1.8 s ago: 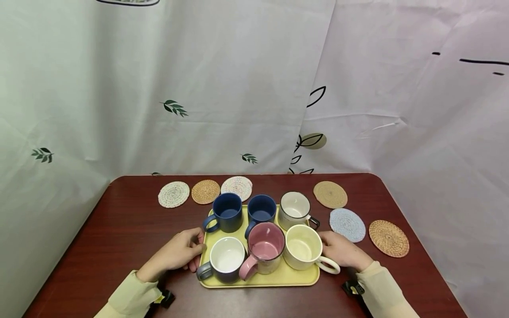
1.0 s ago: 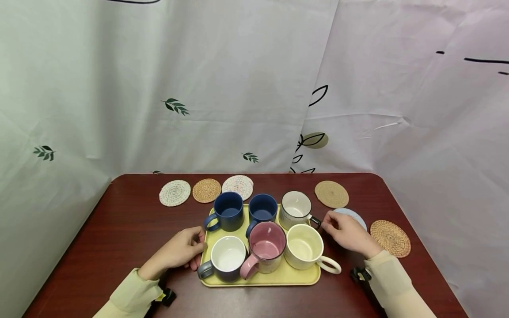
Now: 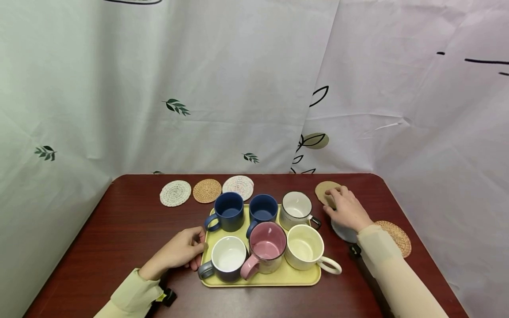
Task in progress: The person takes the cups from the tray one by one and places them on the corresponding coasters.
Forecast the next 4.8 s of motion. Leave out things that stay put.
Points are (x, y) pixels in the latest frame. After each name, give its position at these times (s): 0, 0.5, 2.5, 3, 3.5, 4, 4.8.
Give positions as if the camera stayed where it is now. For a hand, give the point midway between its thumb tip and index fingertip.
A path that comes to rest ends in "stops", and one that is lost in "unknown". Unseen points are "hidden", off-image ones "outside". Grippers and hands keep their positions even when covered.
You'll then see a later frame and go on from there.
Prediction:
tan round coaster: (331, 193) (330, 193) (296, 188) (293, 188) stops
right hand: (324, 201) (324, 199) (298, 200) (293, 203) (292, 204) (296, 201) (316, 205)

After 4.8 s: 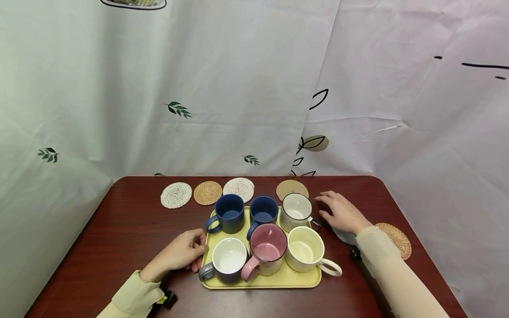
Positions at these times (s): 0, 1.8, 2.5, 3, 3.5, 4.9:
light blue round coaster: (344, 233) (343, 221) (336, 212) (332, 207) (326, 200) (315, 194)
right hand: (316, 207) (336, 226) (329, 217) (325, 211) (320, 204) (309, 199)

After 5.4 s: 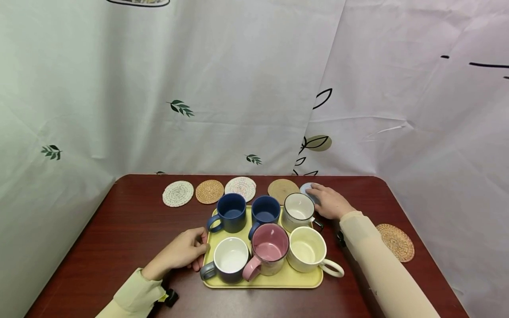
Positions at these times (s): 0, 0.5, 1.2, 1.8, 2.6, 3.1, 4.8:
orange woven coaster: (395, 242) (395, 242) (395, 242) (395, 242) (391, 241) (389, 240) (368, 223)
right hand: (309, 198) (309, 198) (309, 197) (317, 201) (349, 217) (375, 237) (362, 227)

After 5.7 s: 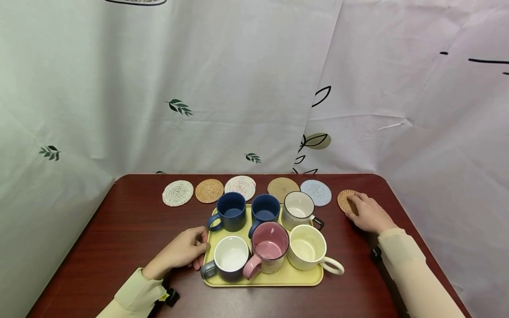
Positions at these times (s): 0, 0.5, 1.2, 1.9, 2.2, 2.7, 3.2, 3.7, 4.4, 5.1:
right hand: (347, 206) (343, 200) (341, 198) (346, 199) (350, 205) (343, 231) (335, 253) (332, 266) (332, 273) (337, 280)

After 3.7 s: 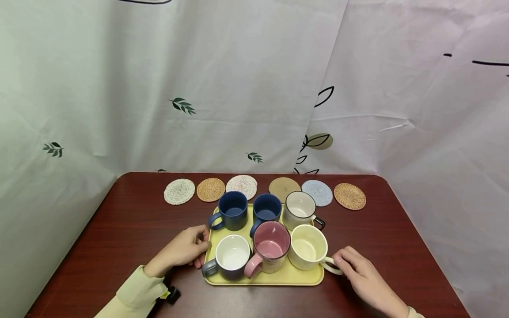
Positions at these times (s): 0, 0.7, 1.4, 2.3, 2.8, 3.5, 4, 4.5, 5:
cream mug: (308, 247) (308, 247) (308, 247) (309, 250) (315, 257) (344, 241) (350, 213) (351, 195) (355, 188)
right hand: (333, 266) (333, 273) (337, 280) (338, 285) (346, 295) (373, 280) (374, 245) (369, 221) (369, 211)

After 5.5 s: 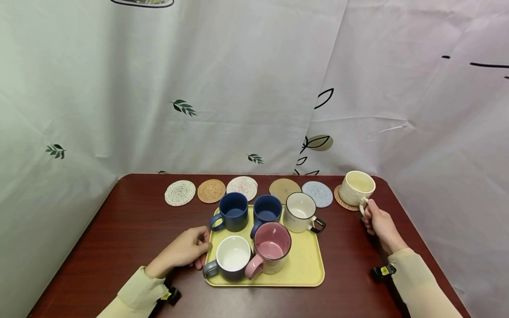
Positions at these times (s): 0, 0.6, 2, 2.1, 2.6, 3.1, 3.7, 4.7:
right hand: (370, 210) (369, 212) (366, 213) (366, 213) (374, 209) (367, 208) (345, 211) (321, 223)

